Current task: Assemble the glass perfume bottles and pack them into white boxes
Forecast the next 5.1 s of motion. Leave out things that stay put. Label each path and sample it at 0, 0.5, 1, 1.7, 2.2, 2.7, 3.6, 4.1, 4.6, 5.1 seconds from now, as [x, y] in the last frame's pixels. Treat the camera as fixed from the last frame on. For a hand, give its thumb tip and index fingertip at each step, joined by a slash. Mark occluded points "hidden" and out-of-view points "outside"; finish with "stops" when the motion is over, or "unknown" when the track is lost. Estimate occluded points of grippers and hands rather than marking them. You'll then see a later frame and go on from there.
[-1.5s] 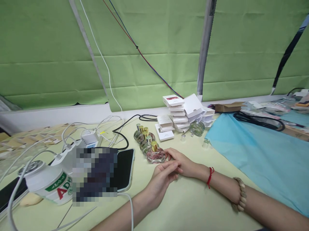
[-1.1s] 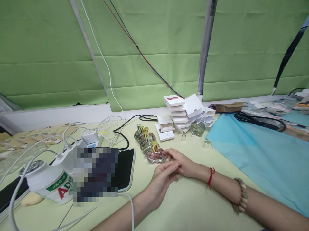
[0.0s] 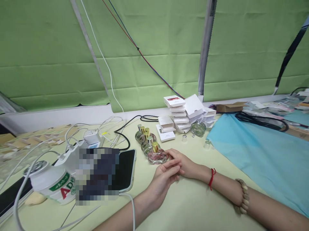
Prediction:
pale green glass perfume bottle: [197, 130] [197, 130] [197, 130] [197, 130] [197, 130] [197, 129] [197, 128] [196, 128] [195, 129] [190, 134]
left hand: [181, 165]/[182, 163] [179, 164]/[181, 165] [178, 163]/[181, 164] [181, 165]/[185, 169] [182, 166]/[177, 177] [177, 162]/[175, 163] stops
right hand: [171, 168]/[163, 157] [171, 169]/[163, 157] [171, 169]/[162, 156] [170, 170]/[164, 158] [166, 160]/[162, 154] [191, 135]/[189, 125] [194, 138]/[194, 134] [196, 137]/[195, 138] [194, 140]/[193, 140] [194, 141]/[195, 142]

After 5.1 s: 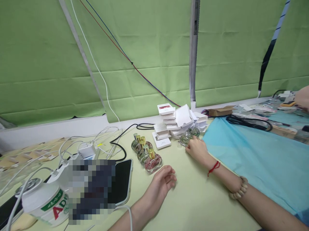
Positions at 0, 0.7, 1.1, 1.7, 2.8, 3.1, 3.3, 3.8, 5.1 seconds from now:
pale green glass perfume bottle: [185, 140] [184, 142] [184, 143] [183, 145] [169, 161] [168, 162] [168, 162] [169, 161] [169, 159]
left hand: [171, 168]/[171, 172] [171, 168]/[171, 171] [171, 168]/[171, 172] [171, 167]/[171, 171] [177, 172]/[177, 178] [176, 172]/[178, 177] [176, 172]/[178, 177] [176, 173]/[178, 177] [169, 165]/[174, 172]
right hand: [190, 146]/[191, 148] [186, 146]/[190, 148] [186, 146]/[191, 149] [186, 150]/[190, 149] [173, 166]/[186, 170] [174, 168]/[188, 169] [174, 168]/[188, 170] [173, 167]/[188, 170] [177, 153]/[183, 160]

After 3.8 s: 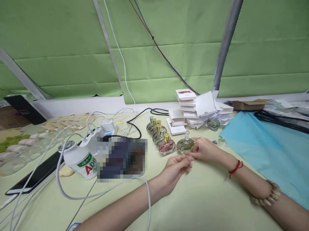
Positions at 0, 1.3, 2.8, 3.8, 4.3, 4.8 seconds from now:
clear perfume bottle cap: hidden hidden [196, 128] [187, 135] stops
left hand: [193, 158]/[193, 162] [185, 149]/[189, 157] [182, 152]/[184, 155] [182, 152]/[184, 157] [182, 152]/[185, 157] [195, 164]/[200, 173]
right hand: [186, 152]/[201, 158] [193, 139]/[197, 147] [196, 128]/[195, 132] [187, 136]/[184, 135] [187, 137]/[182, 135] [186, 142]/[183, 140]

